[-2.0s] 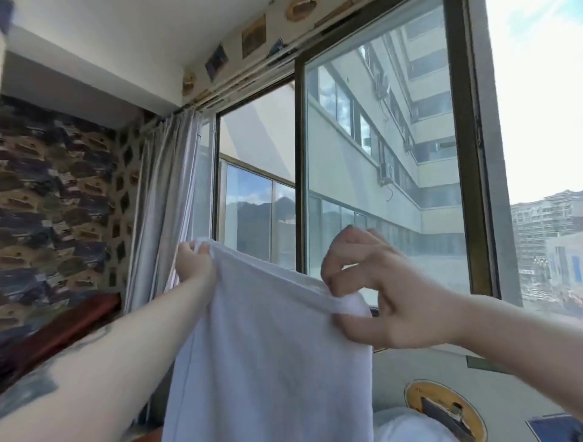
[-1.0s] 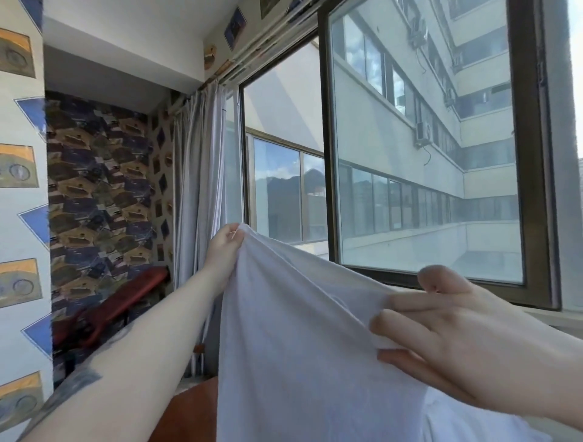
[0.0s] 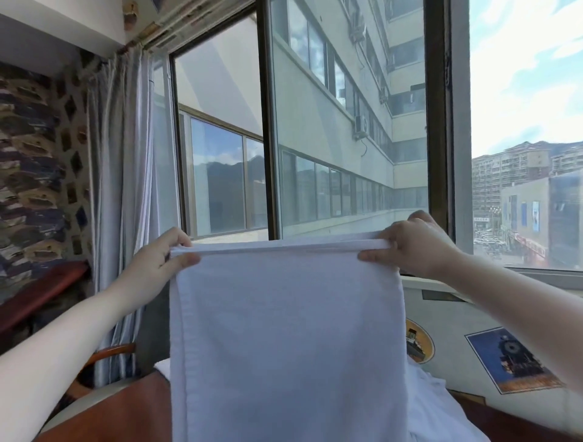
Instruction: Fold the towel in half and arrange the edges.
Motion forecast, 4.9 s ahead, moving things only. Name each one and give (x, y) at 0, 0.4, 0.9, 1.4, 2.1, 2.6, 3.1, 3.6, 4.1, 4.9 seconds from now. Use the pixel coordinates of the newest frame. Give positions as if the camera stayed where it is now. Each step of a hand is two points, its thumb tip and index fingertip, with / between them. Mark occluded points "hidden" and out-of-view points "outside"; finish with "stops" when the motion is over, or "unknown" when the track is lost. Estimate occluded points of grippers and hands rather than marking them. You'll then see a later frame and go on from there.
white towel: (290, 344) (301, 348) (289, 320) (301, 326) (379, 253) outside outside outside outside outside
left hand: (205, 250)/(190, 256) (207, 255)/(193, 257) (192, 203)/(186, 205) (205, 204)/(201, 199) (214, 163)/(213, 168) outside outside outside outside outside
right hand: (356, 253)/(375, 252) (378, 249)/(396, 251) (386, 224)/(392, 217) (404, 215)/(410, 194) (393, 72)/(404, 58) (315, 369)/(317, 364) (249, 371)/(252, 368) (191, 384)/(196, 377) outside outside

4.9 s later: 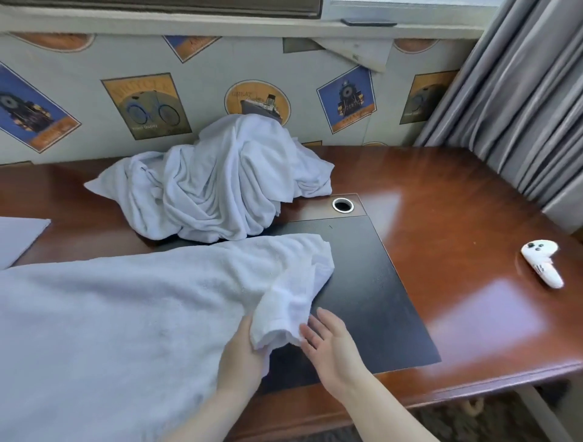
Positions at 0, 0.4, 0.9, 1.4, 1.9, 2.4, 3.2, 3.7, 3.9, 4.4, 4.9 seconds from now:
white towel: (150, 333) (145, 333) (141, 316) (180, 316) (195, 314) (212, 304) (261, 308) (269, 313) (272, 313) (274, 308) (277, 309)
left hand: (268, 334)/(269, 317) (197, 324)/(211, 334) (224, 311)/(246, 323) (265, 339)/(260, 326) (297, 374)/(295, 334) (310, 336)/(321, 334) (327, 264)/(335, 264) (335, 267)/(339, 266) (335, 266)/(339, 266) (329, 251)/(329, 245) (321, 243)/(331, 240)
right hand: (313, 312)/(317, 308) (273, 334)/(279, 327) (280, 325)/(287, 313) (330, 384)/(351, 391) (377, 368)/(392, 370) (342, 353)/(356, 361) (357, 371)/(357, 366) (345, 384)/(363, 395) (379, 401)/(376, 438) (382, 388)/(380, 381) (364, 389)/(371, 388)

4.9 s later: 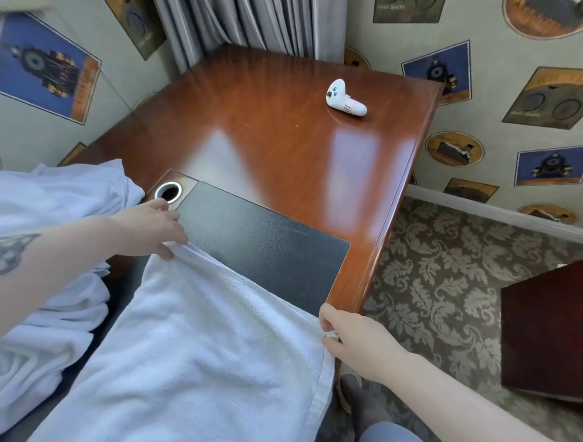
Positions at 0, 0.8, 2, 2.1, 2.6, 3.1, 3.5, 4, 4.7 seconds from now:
white towel: (196, 369) (71, 255) hidden hidden hidden hidden hidden (211, 283) outside
right hand: (324, 334)/(327, 329) outside unknown

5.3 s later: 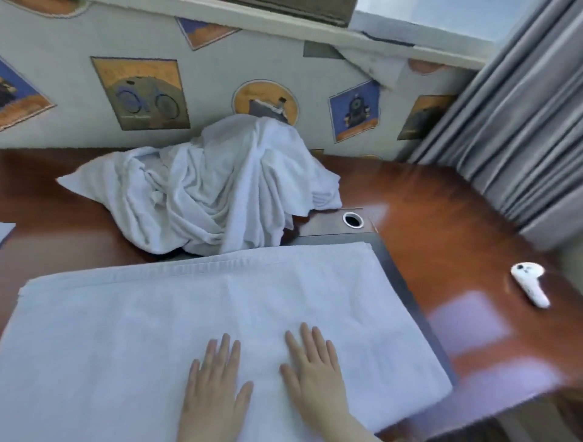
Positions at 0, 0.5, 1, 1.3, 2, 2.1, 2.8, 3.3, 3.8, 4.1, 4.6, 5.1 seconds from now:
white towel: (223, 342) (271, 323) (282, 314) (294, 308) (311, 288) (311, 289) (314, 289) (340, 326) (341, 317) (347, 319) (349, 320) (331, 303)
left hand: (250, 361)/(243, 350) (350, 335)/(333, 302) (366, 311)/(350, 293) (384, 306)/(365, 293) (395, 288)/(370, 293) (385, 291)/(360, 288) (372, 271)/(365, 277) (371, 259)/(387, 274) (374, 247)/(375, 252) (376, 243)/(391, 244) (384, 244)/(400, 250) (398, 315)/(395, 289)
right hand: (281, 383)/(285, 353) (389, 343)/(419, 325) (411, 353)/(416, 351) (396, 376)/(390, 357) (390, 318)/(392, 318) (378, 324)/(374, 321) (428, 323)/(408, 347) (438, 374)/(440, 388) (439, 354)/(449, 382) (450, 354)/(454, 355) (447, 358)/(464, 340) (374, 386)/(380, 350)

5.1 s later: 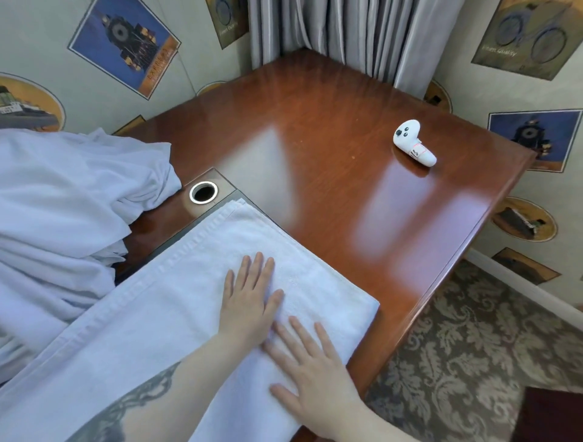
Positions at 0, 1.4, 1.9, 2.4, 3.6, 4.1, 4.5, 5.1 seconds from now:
white towel: (187, 337) (151, 376) outside outside outside outside outside outside
left hand: (277, 288)/(268, 256) (178, 238)/(191, 236) outside/(17, 366) (26, 384)/(62, 368) (176, 377)/(176, 322) (163, 359)/(162, 310) (158, 325)/(196, 304) (160, 289)/(182, 274)
right hand: (277, 391)/(275, 339) (311, 386)/(305, 377) outside outside outside/(202, 394) outside/(204, 398) (222, 411)/(252, 374) (258, 401)/(270, 386)

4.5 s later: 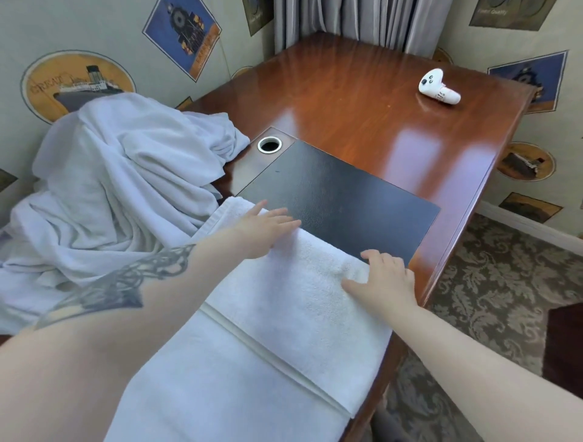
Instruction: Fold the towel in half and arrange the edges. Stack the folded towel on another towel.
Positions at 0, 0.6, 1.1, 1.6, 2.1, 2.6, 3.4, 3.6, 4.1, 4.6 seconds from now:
white towel: (260, 346) (279, 314) (254, 364) (230, 407) (232, 424) (230, 427) (248, 404) (244, 411) (254, 409) (253, 419)
left hand: (269, 236)/(297, 216) (279, 195)/(293, 183) (177, 296)/(209, 275) (90, 438)/(126, 406) (195, 393)/(157, 384) outside/(216, 403) (178, 415)/(121, 430) (197, 390)/(153, 385) outside outside
right hand: (346, 278)/(360, 256) (386, 250)/(394, 236) (326, 396)/(315, 369) outside (246, 439)/(216, 409) (247, 389)/(221, 346) (233, 318)/(213, 277) (214, 370)/(173, 361) (306, 294)/(292, 280) (306, 321)/(296, 323)

